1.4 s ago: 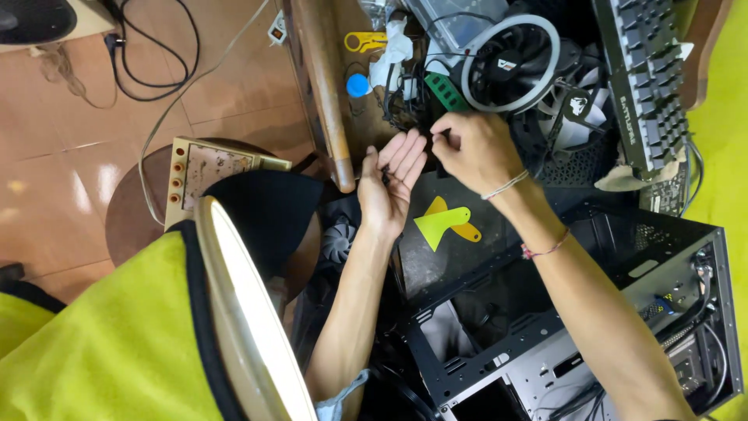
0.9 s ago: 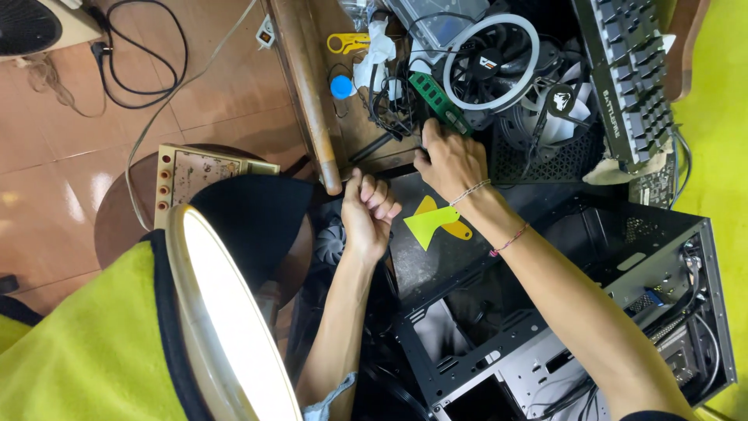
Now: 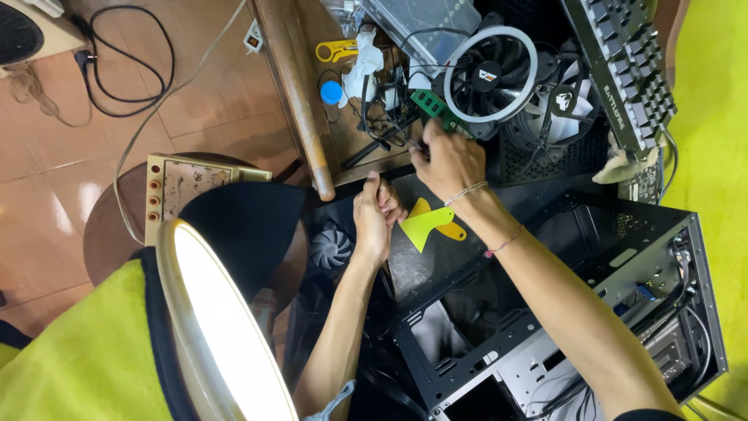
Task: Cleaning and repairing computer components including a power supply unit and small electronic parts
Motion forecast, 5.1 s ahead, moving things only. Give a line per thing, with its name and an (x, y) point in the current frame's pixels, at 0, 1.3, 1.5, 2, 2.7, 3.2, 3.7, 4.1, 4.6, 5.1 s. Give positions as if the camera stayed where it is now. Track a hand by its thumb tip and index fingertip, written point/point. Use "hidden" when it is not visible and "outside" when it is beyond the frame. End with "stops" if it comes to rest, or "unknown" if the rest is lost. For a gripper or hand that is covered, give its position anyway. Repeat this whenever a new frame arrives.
tangled black cable bundle: (386, 110) (386, 110) (386, 110) (386, 110) (378, 106) (379, 100) stops
green RAM stick: (434, 108) (433, 104) (433, 104) (433, 104) (433, 104) (433, 104) (418, 100) hidden hidden hidden
right hand: (412, 152)/(425, 141) (458, 187)/(434, 141) (458, 183)/(430, 150) (454, 189)/(432, 156) (400, 149)/(395, 117) (401, 148)/(395, 124) (409, 109)/(412, 95) (381, 107)/(407, 85) (415, 110)/(410, 98) (399, 102)/(397, 92)

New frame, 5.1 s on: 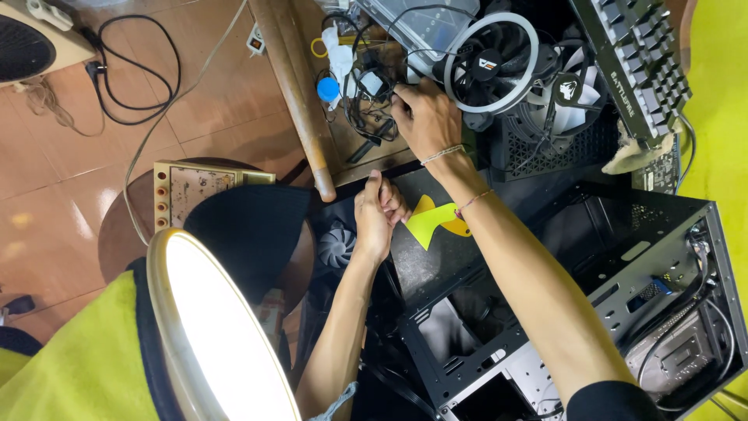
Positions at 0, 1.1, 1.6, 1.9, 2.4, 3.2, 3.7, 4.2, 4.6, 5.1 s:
tangled black cable bundle: (373, 99) (371, 101) (374, 103) (391, 104) (380, 106) (371, 103) (366, 103) (377, 105) (370, 99) (381, 107)
small black screws: hidden (381, 185) (381, 187) (383, 188) (382, 189) (379, 189) (376, 186) (373, 174) (367, 203) (372, 212)
left hand: (378, 170)/(382, 204) (369, 155)/(387, 178) (368, 159)/(394, 178) (372, 159)/(400, 178) (371, 161)/(395, 186) (371, 159)/(395, 187) (367, 158)/(391, 180) (364, 143)/(392, 136) (357, 174)/(392, 170) (365, 185)/(400, 186)
right hand: (397, 101)/(395, 92) (398, 92)/(399, 91) (403, 96)/(404, 96) (426, 107)/(428, 105) (405, 90)/(404, 75) (387, 64)/(390, 79) (373, 57)/(363, 50) (383, 166)/(372, 151) (368, 135)/(348, 120) (387, 137)/(394, 121)

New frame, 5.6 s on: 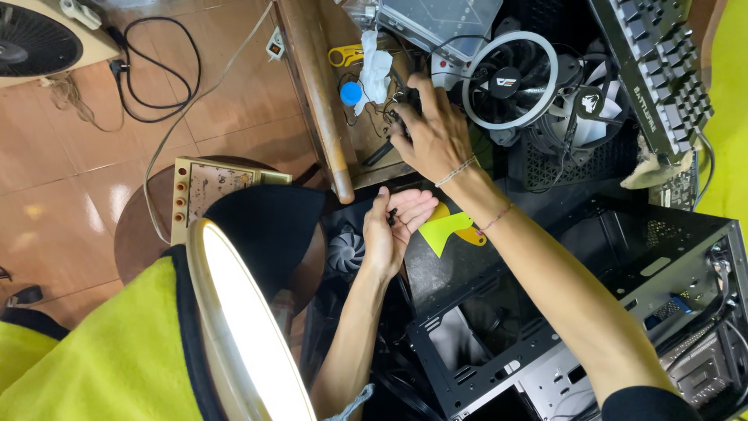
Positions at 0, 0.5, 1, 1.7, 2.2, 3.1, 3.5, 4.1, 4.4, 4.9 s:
small black screws: (392, 216) (392, 218) (394, 189) (389, 212) (387, 214) (381, 223) (379, 227) (377, 226) (382, 209) hidden
left hand: (385, 188)/(422, 193) (385, 189)/(422, 194) (384, 155)/(411, 151) (380, 181)/(412, 176) (377, 185)/(410, 181) (373, 194)/(408, 190) (371, 198)/(405, 196) (370, 197)/(404, 195) (374, 178)/(407, 173) (374, 160)/(386, 186)
right hand: (400, 124)/(404, 113) (392, 113)/(401, 112) (404, 172)/(401, 171) (387, 137)/(391, 135) (392, 143)/(394, 130) (393, 156)/(392, 153) (404, 153)/(397, 141) (389, 138)/(394, 133) (396, 140)/(395, 134) (442, 153)/(434, 145)

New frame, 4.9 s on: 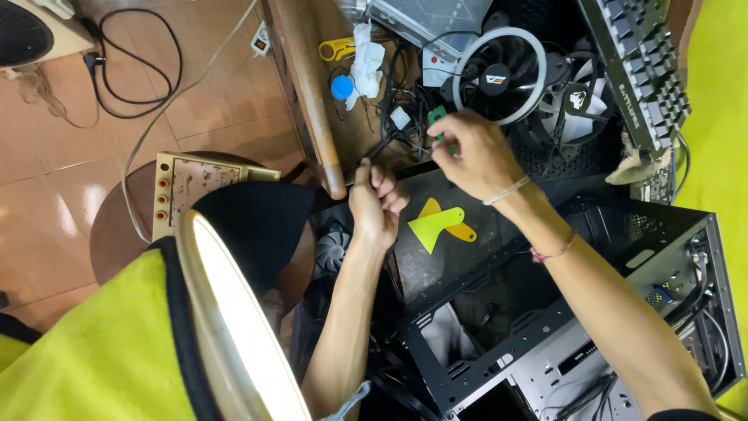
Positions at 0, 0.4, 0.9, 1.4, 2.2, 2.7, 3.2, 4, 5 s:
tangled black cable bundle: (400, 111) (400, 111) (429, 83) (407, 86) (393, 82) (388, 80) (395, 92) (412, 90) (438, 99)
thin wire twist ties: hidden hidden hidden (375, 108) (375, 108) (375, 108) (391, 113) (410, 87) (468, 109)
left hand: (365, 159)/(377, 185) (371, 165)/(371, 197) (378, 164)/(377, 198) (374, 156)/(379, 188) (373, 166)/(376, 196) (373, 168)/(376, 198) (364, 131)/(385, 156) (361, 127)/(382, 153) (364, 117)/(356, 119)
right hand: (433, 151)/(425, 143) (400, 155)/(398, 108) (434, 105)/(441, 79) (411, 124)/(400, 109) (379, 119)/(382, 103) (388, 112)/(389, 97) (400, 130)/(405, 125) (419, 97)/(412, 86) (473, 100)/(460, 104)

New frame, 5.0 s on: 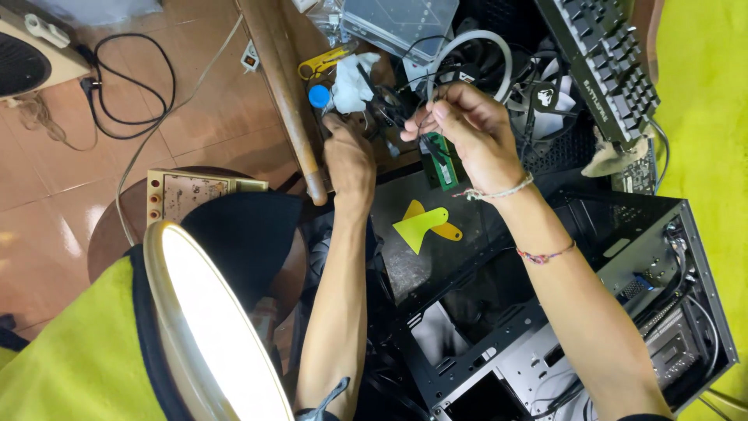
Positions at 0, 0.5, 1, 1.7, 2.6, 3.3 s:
tangled black cable bundle: (395, 108) (418, 123) (439, 148) (421, 151) (396, 115) (390, 136)
thin wire twist ties: (430, 115) (501, 124) (555, 174) (435, 200) (359, 165) (363, 163)
left hand: (345, 126)/(338, 128) (366, 158)/(367, 162) (417, 184)/(422, 193) (405, 159)/(415, 197) (367, 126)/(381, 157) (363, 120)/(366, 166)
right hand: (436, 106)/(425, 110) (525, 114)/(509, 113) (577, 164)/(558, 162) (470, 162)/(462, 163) (386, 163)/(374, 155) (417, 190)/(398, 126)

